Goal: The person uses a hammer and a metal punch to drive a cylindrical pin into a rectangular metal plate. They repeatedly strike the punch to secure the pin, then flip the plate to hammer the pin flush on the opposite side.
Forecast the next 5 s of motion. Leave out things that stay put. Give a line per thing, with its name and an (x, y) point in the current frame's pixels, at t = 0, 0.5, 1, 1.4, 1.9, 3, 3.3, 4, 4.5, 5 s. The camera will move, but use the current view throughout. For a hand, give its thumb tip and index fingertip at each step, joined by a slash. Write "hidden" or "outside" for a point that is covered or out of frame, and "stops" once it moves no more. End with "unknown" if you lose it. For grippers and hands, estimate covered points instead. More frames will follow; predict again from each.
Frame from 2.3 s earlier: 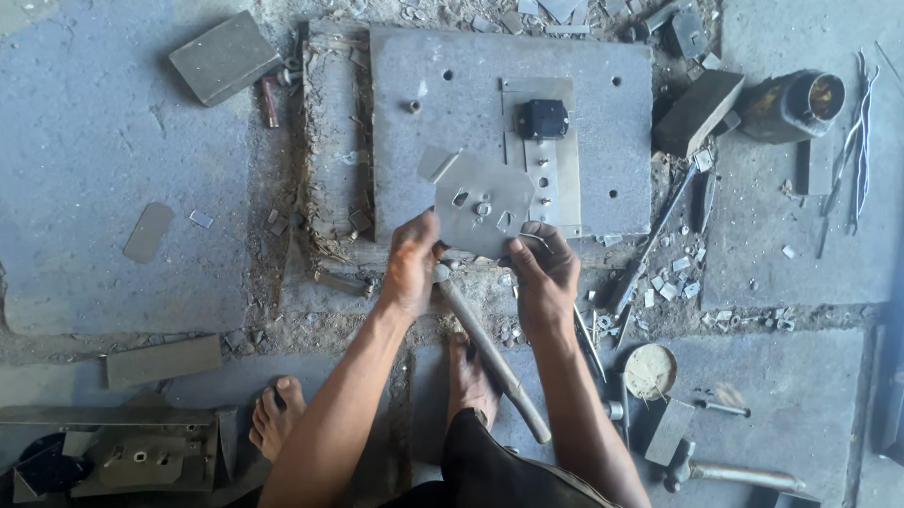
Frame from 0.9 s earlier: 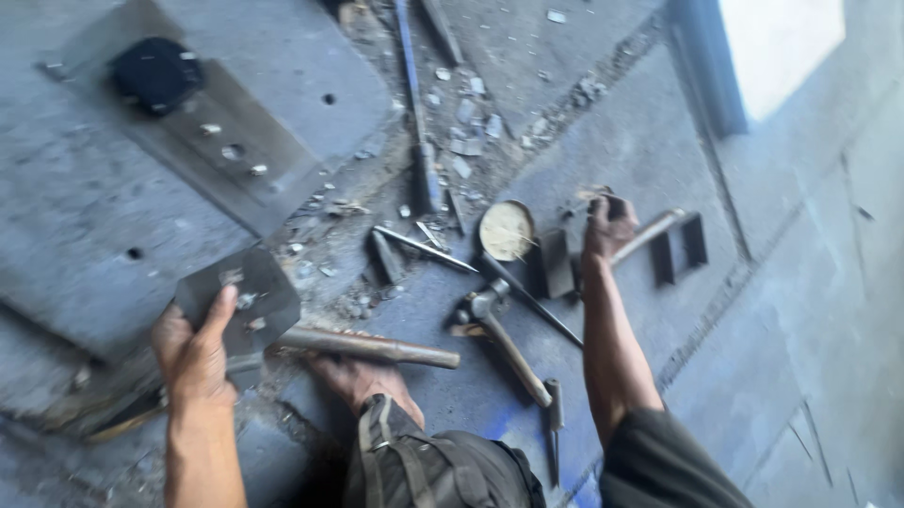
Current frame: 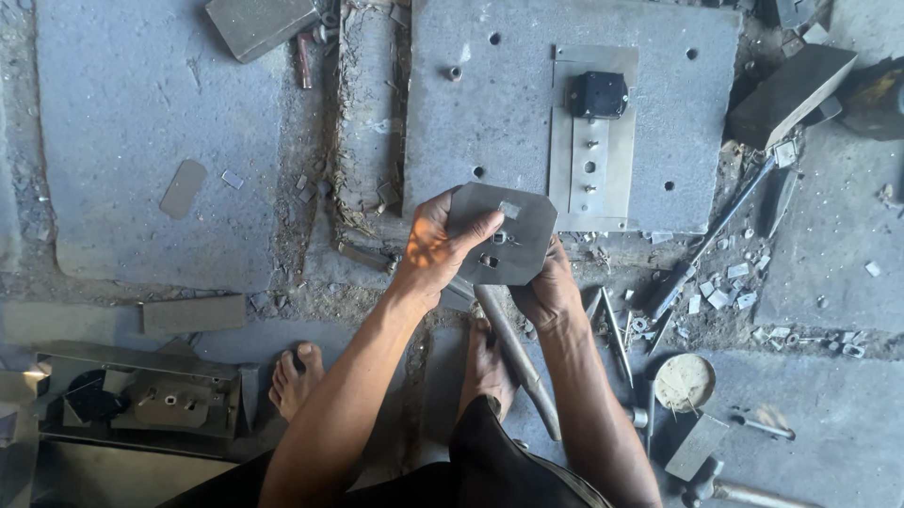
octagonal metal plate with slots: (500, 236) (483, 228) (448, 222) (402, 175) (405, 173) (410, 161) (417, 168) (422, 186) (421, 170) (419, 168)
ball-peen hammer: (511, 350) (511, 350) (511, 350) (498, 319) (519, 303) (491, 211) (493, 222) (511, 230) (610, 270) (483, 224)
left hand: (498, 220)/(498, 209) (481, 209)/(479, 197) (441, 200)/(436, 190) (393, 157)/(383, 148) (396, 153)/(387, 138) (405, 141)/(396, 137) (406, 143)/(398, 140) stops
right hand: (514, 245)/(516, 217) (541, 225)/(502, 216) (498, 218)/(471, 226) (499, 303)/(500, 288) (502, 339)/(519, 304) (486, 262)/(493, 226) (496, 277)/(500, 239) (506, 286)/(503, 248) (500, 298)/(495, 288) (475, 272)/(475, 237)

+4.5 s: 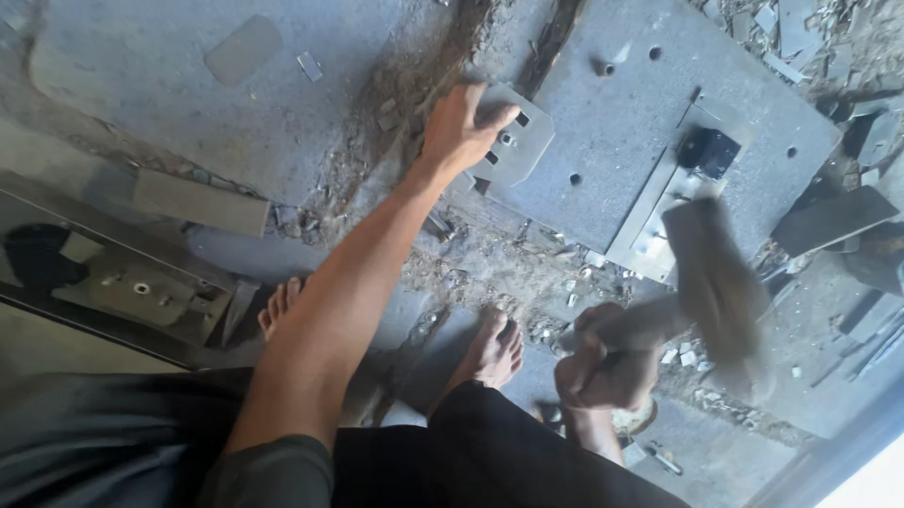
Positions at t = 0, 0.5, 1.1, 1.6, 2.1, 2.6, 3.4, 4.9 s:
ball-peen hammer: (664, 317) (550, 224) (661, 322) (543, 223) (669, 290) (539, 218) (537, 240) (574, 279)
left hand: (514, 115)/(498, 97) (514, 113)/(495, 95) (515, 111)/(495, 95) (512, 129)/(500, 112) (512, 117)/(493, 95) (518, 109)/(500, 83) (517, 115)/(499, 101) (481, 142)/(473, 133)
right hand: (577, 312)/(580, 303) (545, 272)/(562, 240) (570, 303)/(593, 278) (546, 285)/(564, 259) (558, 305)/(560, 290) (538, 273)/(561, 246) (522, 283)/(551, 251) (552, 325)/(582, 294)

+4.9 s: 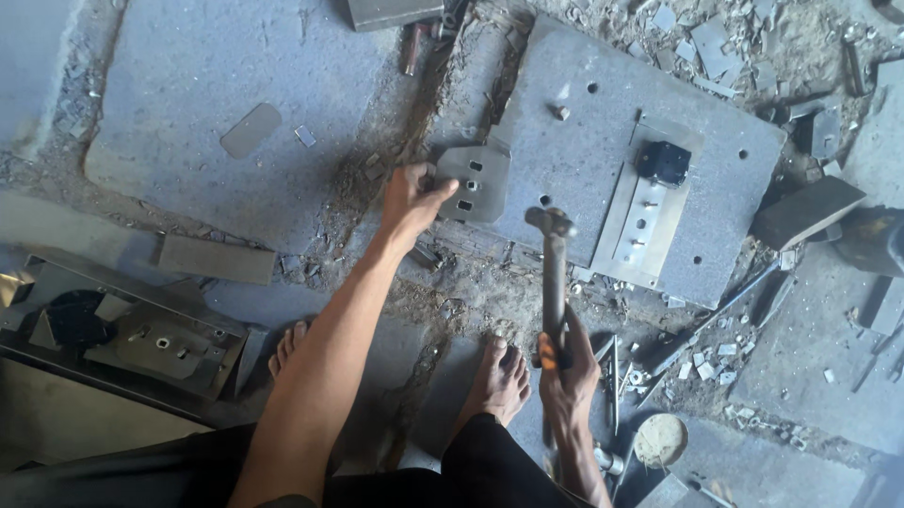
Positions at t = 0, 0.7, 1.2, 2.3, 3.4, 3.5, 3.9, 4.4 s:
octagonal metal plate with slots: (470, 185) (466, 189) (465, 187) (468, 173) (460, 225) (458, 231) (463, 228) (465, 224)
ball-peen hammer: (554, 289) (548, 253) (584, 293) (503, 247) (562, 398) (553, 390) (529, 343) (549, 300)
left hand: (454, 186)/(448, 181) (453, 183)/(449, 173) (449, 183)/(446, 180) (458, 176)/(441, 156) (441, 214)/(419, 174) (447, 227)/(423, 190) stops
right hand: (549, 339)/(572, 306) (543, 315)/(552, 294) (533, 304)/(555, 271) (506, 290)/(521, 253) (541, 434)/(573, 405) (535, 441)/(564, 409) (524, 387)/(549, 356) (541, 361)/(561, 337)

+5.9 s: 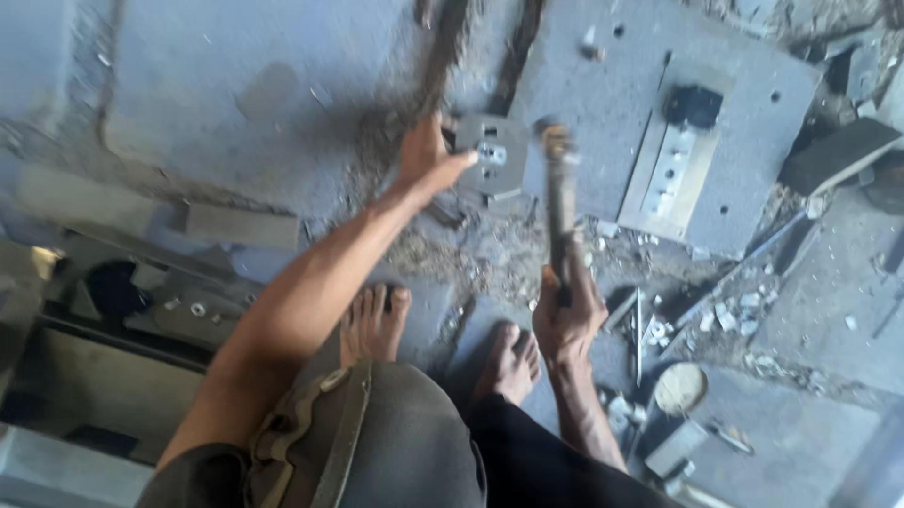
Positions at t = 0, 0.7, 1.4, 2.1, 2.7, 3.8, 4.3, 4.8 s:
octagonal metal plate with slots: (490, 154) (494, 143) (510, 164) (492, 143) stops
ball-peen hammer: (561, 212) (529, 215) (588, 271) (555, 209) (570, 209) (526, 218) (561, 200) (549, 214)
left hand: (474, 152)/(451, 117) (481, 153)/(455, 117) (529, 113)/(547, 105) (483, 144)/(458, 133) (484, 142)/(454, 117) (481, 146)/(449, 126) (476, 152)/(455, 143) (482, 147)/(455, 130)
right hand: (554, 269)/(573, 240) (532, 264)/(543, 232) (572, 309)/(608, 275) (547, 261)/(570, 229) (563, 263)/(587, 233) (537, 258)/(546, 227) (544, 264)/(567, 226) (535, 265)/(557, 229)

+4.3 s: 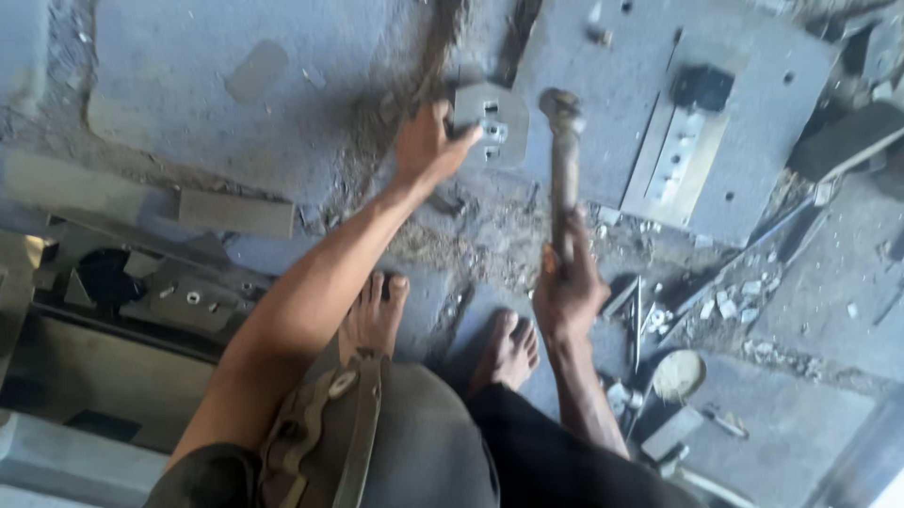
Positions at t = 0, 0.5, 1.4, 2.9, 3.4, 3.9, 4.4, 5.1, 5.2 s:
octagonal metal plate with slots: (490, 128) (493, 131) (526, 171) (401, 32) (352, 48) (412, 83) (432, 94) (616, 156) (612, 157)
ball-peen hammer: (565, 186) (553, 201) (567, 343) (560, 337) (560, 337) (560, 337) (560, 337) (560, 337) (543, 332)
long metal plate with black box: (684, 130) (684, 130) (684, 130) (848, 60) (860, 83) stops
thick rectangular metal block: (847, 138) (847, 138) (847, 138) (847, 138) (858, 143) (683, 238) (775, 209) stops
left hand: (478, 135)/(457, 126) (485, 130)/(458, 113) (513, 190)/(518, 166) (384, 60)/(383, 25) (347, 66)/(341, 32) (415, 106)/(414, 67) (437, 113)/(433, 49) (643, 131)/(630, 123) (645, 133)/(626, 126)
right hand: (547, 251)/(571, 213) (538, 253)/(561, 216) (556, 363)/(559, 350) (690, 113)/(698, 107) (820, 148)/(809, 165) (628, 259)/(607, 248) (597, 232)/(650, 224) (564, 281)/(592, 267) (561, 322)/(584, 307)

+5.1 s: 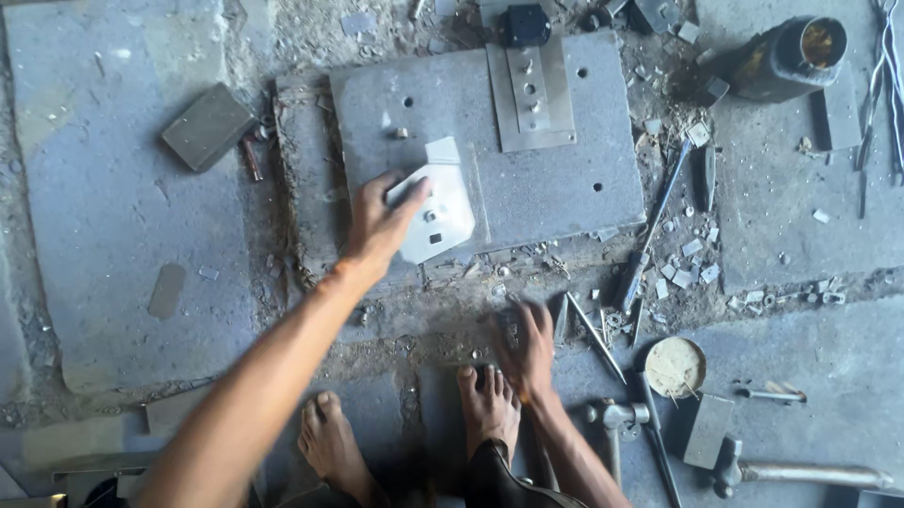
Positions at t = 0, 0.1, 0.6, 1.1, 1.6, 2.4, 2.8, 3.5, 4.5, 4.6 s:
octagonal metal plate with slots: (431, 213) (442, 210) (447, 201) (445, 204) (448, 206) (447, 204) (447, 209) (446, 211) stops
ball-peen hammer: (517, 353) (526, 374) (528, 378) (553, 339) (551, 268) (532, 265) (545, 258) (593, 252) (518, 229) (539, 221)
left hand: (427, 188)/(425, 185) (444, 183)/(437, 183) (452, 175)/(437, 181) (451, 175)/(437, 181) (454, 178)/(438, 186) (456, 175)/(437, 183) (455, 181)/(436, 190) stops
right hand: (494, 323)/(512, 298) (518, 360)/(531, 336) (521, 398)/(539, 369) (544, 359)/(552, 336) (550, 302)/(565, 276) (542, 304)/(556, 278) (548, 297)/(560, 276) (571, 295)/(599, 270) (521, 270)/(535, 240) (537, 268)/(557, 239)

